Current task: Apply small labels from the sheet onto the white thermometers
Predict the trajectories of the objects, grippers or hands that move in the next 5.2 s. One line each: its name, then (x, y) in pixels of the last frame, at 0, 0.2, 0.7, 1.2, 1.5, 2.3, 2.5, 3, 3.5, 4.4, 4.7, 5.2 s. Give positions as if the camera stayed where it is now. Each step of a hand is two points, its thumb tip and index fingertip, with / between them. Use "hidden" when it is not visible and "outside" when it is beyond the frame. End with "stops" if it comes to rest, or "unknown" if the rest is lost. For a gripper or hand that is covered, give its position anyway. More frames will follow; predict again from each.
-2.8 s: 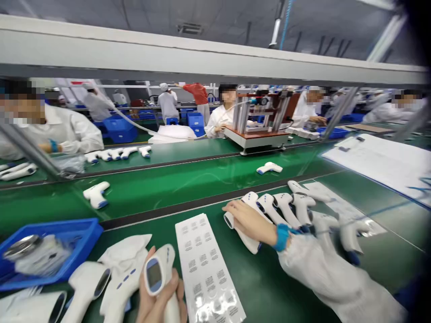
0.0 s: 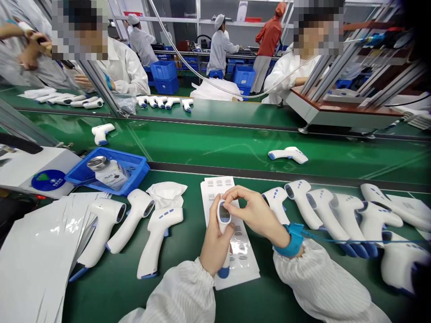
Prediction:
white and blue thermometer: (224, 229) (224, 230) (225, 230) (224, 230) (223, 230) (220, 224) (218, 224) (218, 228) (215, 222) (245, 131) stops
white and blue thermometer: (289, 154) (289, 154) (289, 154) (289, 154) (289, 154) (289, 154) (289, 154) (289, 154) (289, 154) (200, 166) (208, 229) (219, 223)
left hand: (230, 222)/(219, 194) (230, 221)/(218, 193) (227, 218)/(219, 195) (223, 216)/(218, 195) (224, 215)/(219, 196) (219, 204)/(219, 195) (216, 207)/(217, 196) (227, 215)/(215, 193) (236, 234)/(208, 188) (189, 186)/(197, 180) (223, 214)/(204, 192) (228, 207)/(211, 190)
right hand: (227, 204)/(228, 207) (227, 203)/(227, 206) (228, 204)/(227, 207) (226, 203)/(226, 207) (226, 203)/(226, 206) (227, 203)/(230, 207) (225, 212)/(229, 213) (221, 211)/(222, 196) (214, 223)/(213, 200) (212, 171)/(205, 158) (233, 212)/(229, 203) (237, 221)/(234, 224)

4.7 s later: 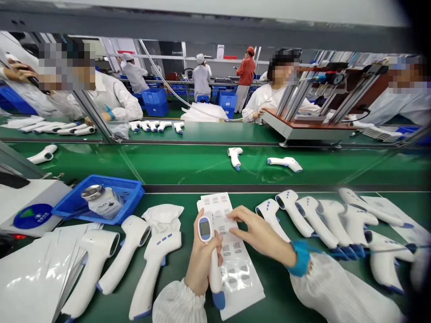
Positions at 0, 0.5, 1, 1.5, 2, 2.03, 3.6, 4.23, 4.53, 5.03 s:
white and blue thermometer: (210, 247) (219, 241) (220, 243) (219, 244) (217, 245) (217, 245) stops
left hand: (222, 232)/(202, 211) (226, 224)/(208, 208) (227, 225)/(208, 207) (226, 226)/(210, 207) (228, 230)/(212, 208) (228, 231)/(212, 207) (217, 230)/(209, 209) stops
right hand: (231, 228)/(226, 220) (236, 238)/(233, 241) (237, 239)/(235, 242) (243, 274)/(244, 281) (219, 219)/(218, 222) (219, 218)/(218, 222) (217, 217)/(216, 219) (217, 216)/(215, 218) (217, 215)/(215, 215) (214, 216)/(211, 215)

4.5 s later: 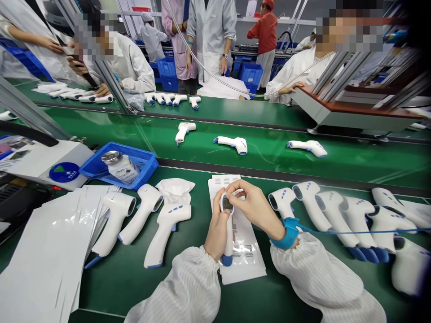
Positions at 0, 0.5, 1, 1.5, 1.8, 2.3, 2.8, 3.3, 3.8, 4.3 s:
white and blue thermometer: (227, 223) (226, 223) (222, 218) (205, 210) (208, 212) (222, 220) (220, 217) (222, 220) (225, 225) (224, 228)
white and blue thermometer: (232, 143) (232, 143) (232, 143) (206, 139) (254, 208) (258, 208) stops
left hand: (228, 208)/(222, 189) (225, 209)/(223, 191) (222, 207)/(216, 188) (203, 200)/(194, 183) (211, 204)/(201, 183) (223, 208)/(212, 184) unknown
right hand: (230, 195)/(227, 194) (227, 195)/(224, 194) (223, 177)/(220, 171) (212, 146)/(212, 143) (267, 200)/(244, 192) (253, 194)/(244, 187) (226, 215)/(232, 211) (227, 206)/(234, 198) (229, 211)/(236, 205) (227, 209)/(233, 204)

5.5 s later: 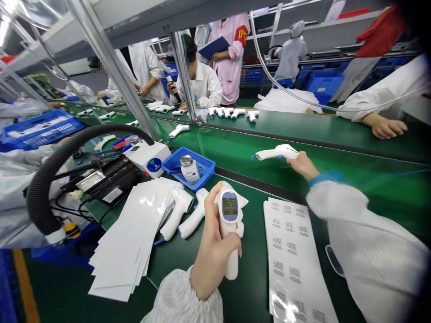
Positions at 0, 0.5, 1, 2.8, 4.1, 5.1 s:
white and blue thermometer: (230, 224) (232, 235) (249, 224) (253, 139) stops
white and blue thermometer: hidden outside outside (351, 173) (279, 260) (157, 247)
white wiping cloth: (242, 205) (242, 205) (242, 205) (242, 205) (242, 205) (214, 191)
left hand: (243, 233)/(216, 186) (245, 245)/(219, 188) (265, 241)/(237, 175) (267, 213)/(258, 196) (303, 259)/(277, 221) (169, 231)/(146, 211)

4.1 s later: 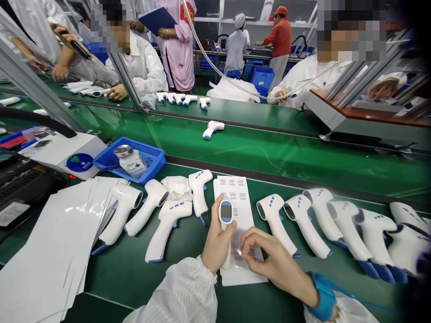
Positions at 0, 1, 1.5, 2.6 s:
white and blue thermometer: (226, 226) (85, 257) (80, 260) (109, 230)
white wiping cloth: (176, 188) (153, 181) (131, 167) (66, 239)
left hand: (237, 218)/(221, 195) (95, 234)/(62, 221) (85, 239)/(53, 226) (105, 232)/(82, 201)
right hand: (245, 249)/(245, 255) (146, 149)/(148, 157) (126, 154)/(122, 156) (95, 229)/(86, 231)

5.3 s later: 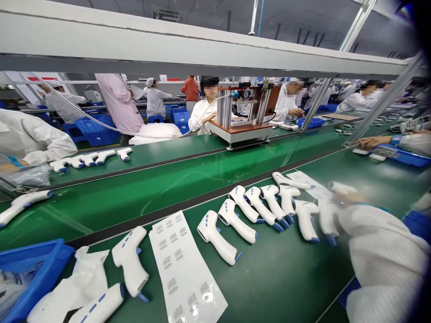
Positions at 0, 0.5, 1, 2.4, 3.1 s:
white and blue thermometer: hidden outside (138, 312) (169, 288) (170, 287)

